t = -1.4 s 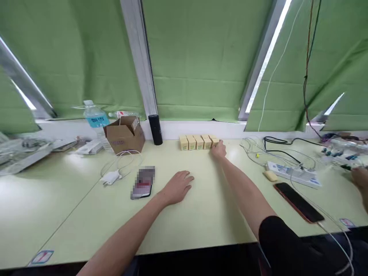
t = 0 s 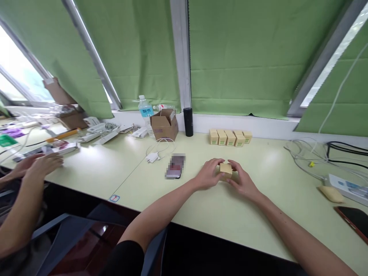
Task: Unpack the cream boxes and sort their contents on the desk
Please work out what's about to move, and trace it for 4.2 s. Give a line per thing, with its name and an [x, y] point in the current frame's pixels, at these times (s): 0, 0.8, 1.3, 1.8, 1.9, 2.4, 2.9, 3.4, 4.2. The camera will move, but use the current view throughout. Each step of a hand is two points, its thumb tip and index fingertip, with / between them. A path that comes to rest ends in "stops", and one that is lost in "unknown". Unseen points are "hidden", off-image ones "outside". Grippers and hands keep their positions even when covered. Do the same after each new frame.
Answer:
left hand: [225, 175]/[226, 163] [225, 174]/[221, 163] [219, 168]/[216, 159] [217, 168]/[217, 157] [216, 167]/[217, 159] [212, 160]/[213, 154] [218, 168]/[223, 166] [220, 168]/[224, 167] [218, 173]/[227, 165]
right hand: [226, 178]/[227, 161] [224, 177]/[229, 162] [224, 175]/[230, 160] [227, 173]/[230, 162] [227, 172]/[229, 162] [228, 176]/[227, 166] [222, 181]/[224, 165] [228, 178]/[220, 173] [226, 171]/[224, 172]

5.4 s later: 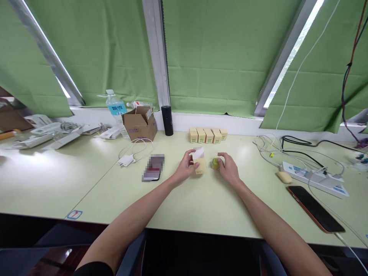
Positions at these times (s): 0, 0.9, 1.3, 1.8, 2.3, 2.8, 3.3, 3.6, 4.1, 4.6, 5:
cream carton box: [200, 164] [205, 160] [209, 161] [210, 161] [208, 160] [208, 159] [208, 162] [207, 164] [208, 167] [207, 164] [181, 148]
left hand: [200, 163]/[195, 152] [197, 162]/[195, 157] [206, 174]/[203, 158] [206, 173]/[203, 159] [206, 171]/[200, 158] [205, 175]/[200, 158] [202, 168]/[202, 157] [205, 170]/[203, 158] [205, 168]/[204, 166] [200, 164]/[197, 169] [179, 148]/[174, 150]
right hand: [219, 158]/[217, 157] [210, 163]/[205, 158] [207, 164]/[207, 158] [208, 164]/[209, 158] [209, 164]/[208, 159] [211, 162]/[209, 159] [211, 161]/[213, 159] [209, 164]/[206, 162] [207, 166]/[209, 160] [209, 164]/[210, 158] [210, 164]/[211, 159]

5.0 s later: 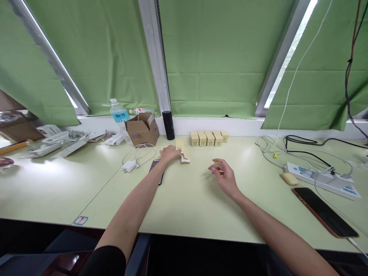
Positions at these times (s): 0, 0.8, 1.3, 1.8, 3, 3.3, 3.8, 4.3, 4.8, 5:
green plastic holder: [217, 165] [217, 165] [218, 165] [217, 165] [213, 163] [217, 162] [210, 168] [205, 168] [204, 167] [197, 161]
clear plastic cover: hidden [217, 170] [218, 169] [217, 169] [209, 171] [208, 171] hidden hidden hidden [208, 174]
small white cylindrical part: hidden hidden hidden hidden hidden hidden [212, 172] [208, 170] [209, 168] [203, 161]
left hand: [181, 152]/[176, 154] [179, 157]/[181, 156] [180, 159]/[181, 158] [185, 156]/[188, 150] [211, 176]/[208, 170] [210, 176]/[207, 163] [211, 169]/[208, 167] [204, 161]/[203, 171] [209, 169]/[209, 162] [202, 161]/[202, 157]
right hand: [212, 166]/[213, 162] [227, 158]/[227, 154] [223, 163]/[222, 157] [219, 167]/[217, 161] [216, 158]/[216, 162] [221, 157]/[220, 161] [215, 164]/[213, 162] [209, 172]/[206, 166] [211, 172]/[208, 164] [209, 174]/[208, 164]

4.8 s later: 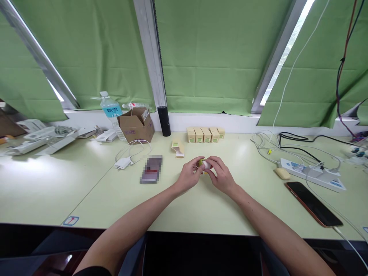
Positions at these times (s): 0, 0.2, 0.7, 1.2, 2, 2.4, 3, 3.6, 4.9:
green plastic holder: [201, 163] [194, 157] [190, 156] [197, 162] [200, 164] [199, 164] [201, 164] [198, 160] [201, 164]
clear plastic cover: hidden [204, 170] [229, 153] stops
small white cylindrical part: [205, 164] [200, 158] [195, 157] [201, 162] [203, 165] [202, 165] [206, 163] [218, 150] [216, 153]
left hand: [206, 165]/[205, 158] [199, 157]/[198, 154] [195, 154]/[193, 152] [200, 160]/[200, 157] [202, 166]/[206, 163] [200, 165]/[206, 165] [203, 170]/[205, 162] [198, 165]/[198, 156] [203, 170]/[202, 156]
right hand: [207, 168]/[204, 161] [206, 170]/[204, 160] [233, 158]/[229, 156] [203, 168]/[200, 159] [205, 168]/[199, 160] [205, 167]/[199, 160] [207, 165]/[204, 161] [217, 152]/[217, 148] [204, 168]/[200, 157]

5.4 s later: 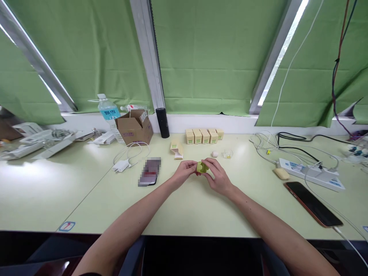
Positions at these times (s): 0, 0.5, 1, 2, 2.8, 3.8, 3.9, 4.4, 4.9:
green plastic holder: [202, 167] [201, 168] [202, 167] [202, 171] [191, 159] [192, 154] [192, 154] [188, 151] [188, 151]
left hand: [201, 165]/[202, 168] [202, 168]/[197, 171] [202, 165]/[203, 170] [204, 174]/[208, 169] [195, 165]/[189, 156] [194, 157]/[191, 159] [196, 156]/[192, 158] [193, 155]/[191, 157] [192, 151]/[187, 150]
right hand: [205, 172]/[200, 160] [205, 173]/[199, 162] [206, 171]/[200, 160] [207, 169]/[201, 171] [213, 153]/[210, 156] [208, 174]/[206, 177] stops

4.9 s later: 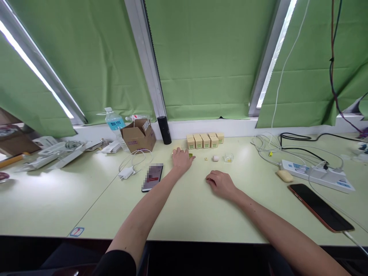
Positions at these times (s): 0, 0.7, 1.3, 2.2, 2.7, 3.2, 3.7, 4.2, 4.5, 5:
cream carton box: [213, 140] [213, 140] [213, 140] [213, 140] [213, 140] [213, 139] [212, 147] [200, 169] [203, 173] [203, 175]
left hand: [193, 156]/[188, 155] [181, 159]/[178, 154] [182, 158]/[179, 153] [183, 156]/[178, 147] [204, 187]/[206, 176] [204, 186]/[206, 177] [200, 176]/[199, 163] [201, 177]/[199, 166] [199, 179]/[204, 169] [200, 178]/[205, 172]
right hand: [210, 180]/[207, 183] [210, 180]/[207, 182] [210, 180]/[207, 182] [210, 181]/[206, 181] [221, 154]/[218, 153] [212, 142]/[216, 140] [215, 151]/[216, 139] [205, 173]/[205, 161] [206, 177]/[205, 162] [208, 179]/[207, 163]

